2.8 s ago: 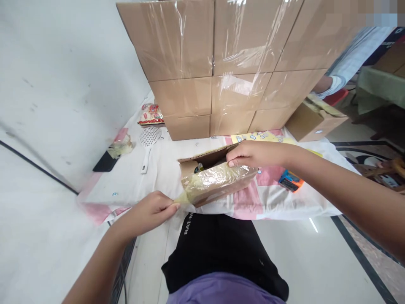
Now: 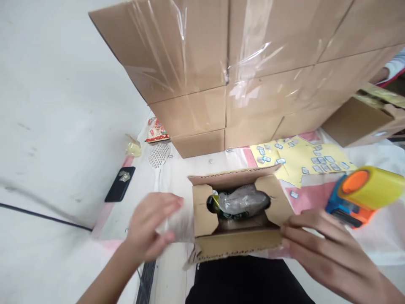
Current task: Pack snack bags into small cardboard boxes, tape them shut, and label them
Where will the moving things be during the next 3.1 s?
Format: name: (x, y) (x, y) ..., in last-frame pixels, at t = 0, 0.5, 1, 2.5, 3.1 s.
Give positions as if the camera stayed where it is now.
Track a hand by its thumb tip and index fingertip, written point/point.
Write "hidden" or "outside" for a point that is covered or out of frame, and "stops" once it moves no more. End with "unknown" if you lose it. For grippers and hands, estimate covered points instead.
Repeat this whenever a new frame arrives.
small cardboard box: (237, 215) (248, 226) (239, 206) (244, 214) (247, 213)
orange and blue tape dispenser: (361, 196) (361, 196) (361, 196) hidden (308, 207)
left hand: (172, 225)/(184, 198) outside/(232, 254) (207, 209)/(184, 176) (246, 233)/(257, 211) (277, 227)/(261, 193)
right hand: (294, 247)/(276, 250) (308, 272)/(309, 256) (273, 196)/(283, 161) unknown

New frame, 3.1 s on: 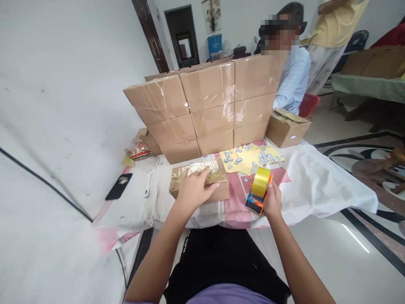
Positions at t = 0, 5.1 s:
left hand: (216, 185)/(209, 169) (219, 220)/(223, 219)

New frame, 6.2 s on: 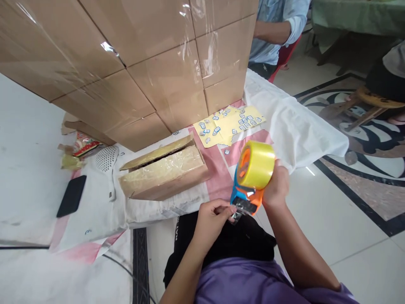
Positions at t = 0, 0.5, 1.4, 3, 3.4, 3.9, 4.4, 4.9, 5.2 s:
orange and blue tape dispenser: (252, 177) (263, 143) (255, 142) stops
strip of clear packing tape: (235, 215) (204, 170) (155, 219) hidden hidden hidden hidden hidden hidden
small blue-edged label sticker: hidden hidden hidden hidden (214, 123) (206, 155) (211, 162) (212, 162) (215, 162)
left hand: (235, 207)/(234, 211) (165, 185)/(164, 183) (107, 193)/(104, 184) (161, 185)/(162, 174) (161, 185)/(162, 173) (161, 185)/(161, 174) stops
right hand: (276, 163)/(260, 179) (255, 134)/(254, 137) (157, 190)/(165, 201) (214, 129)/(216, 127) (217, 127)/(213, 123) (206, 153)/(210, 154) (212, 159)/(211, 159) (215, 160)/(215, 161) (217, 160)/(218, 161)

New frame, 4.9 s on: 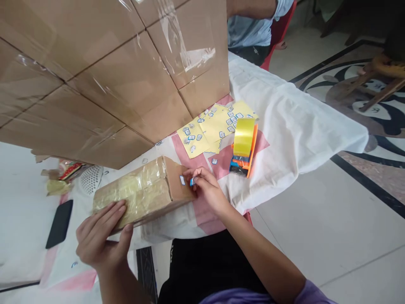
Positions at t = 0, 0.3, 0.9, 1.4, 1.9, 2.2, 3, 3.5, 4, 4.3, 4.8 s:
small cardboard box: (142, 194) (145, 187) (140, 188) (130, 197) (120, 197) (128, 193) (138, 186) (137, 185) (132, 186) (114, 193) (105, 196)
small blue-edged label sticker: (192, 182) (195, 182) (194, 176) (198, 174) hidden hidden (193, 167) (192, 172) (195, 174) (197, 174) (201, 176)
small white label sticker: (182, 180) (182, 180) (183, 181) (186, 180) (183, 180) (183, 180) (183, 180) (183, 181) (196, 156) hidden hidden
left hand: (132, 218)/(126, 208) (130, 220)/(123, 207) (129, 223)/(124, 211) (131, 219)/(125, 209) (131, 218)/(125, 209) (129, 219)/(125, 210) (126, 226)/(121, 208) (126, 224)/(123, 207) (132, 213)/(132, 199) (127, 220)/(123, 209) (125, 220)/(121, 210)
right hand: (194, 179)/(195, 180) (196, 179)/(198, 180) (184, 183)/(195, 175) (188, 176)/(200, 172) (198, 145)/(196, 134) (194, 137)/(195, 134) (188, 166)/(189, 170) (184, 178)/(188, 170) (197, 154)/(200, 148) (200, 147)/(194, 135) (206, 182)/(197, 159)

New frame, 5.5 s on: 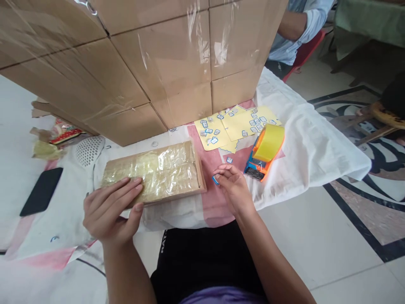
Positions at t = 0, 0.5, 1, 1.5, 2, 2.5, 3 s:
small cardboard box: (154, 176) (154, 175) (153, 175) (151, 175) (151, 183) (148, 185) (148, 184)
small blue-edged label sticker: (216, 180) (204, 172) (203, 170) hidden hidden hidden hidden
right hand: (214, 175)/(220, 169) (205, 169)/(209, 164) (204, 167)/(209, 167) (202, 170)/(199, 169) (207, 179)/(198, 167) stops

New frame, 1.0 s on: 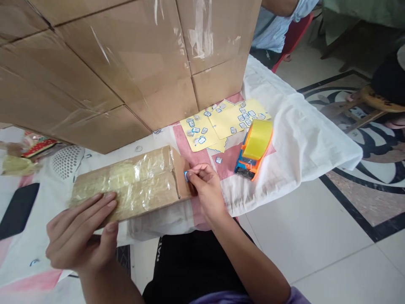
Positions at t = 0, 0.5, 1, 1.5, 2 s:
small cardboard box: (129, 188) (127, 189) (127, 198) (124, 201) (123, 200)
right hand: (188, 173)/(195, 172) (186, 176)/(183, 175) (191, 186)/(182, 173) (190, 189)/(183, 169) (190, 188)/(180, 172)

